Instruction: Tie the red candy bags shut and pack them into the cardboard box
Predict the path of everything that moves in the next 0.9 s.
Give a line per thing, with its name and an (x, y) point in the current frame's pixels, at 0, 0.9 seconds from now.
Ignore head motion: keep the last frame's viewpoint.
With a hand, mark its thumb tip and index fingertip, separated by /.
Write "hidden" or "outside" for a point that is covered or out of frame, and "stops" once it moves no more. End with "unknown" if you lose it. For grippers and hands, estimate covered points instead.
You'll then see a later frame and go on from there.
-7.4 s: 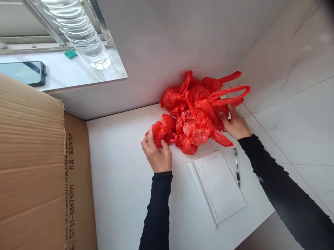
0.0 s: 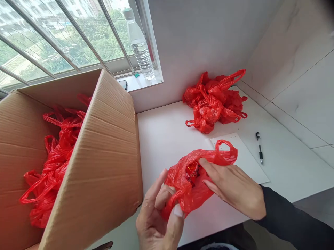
left hand: (180, 199)/(162, 174) (166, 194)/(157, 171)
right hand: (209, 178)/(200, 168) (210, 178)/(201, 176)

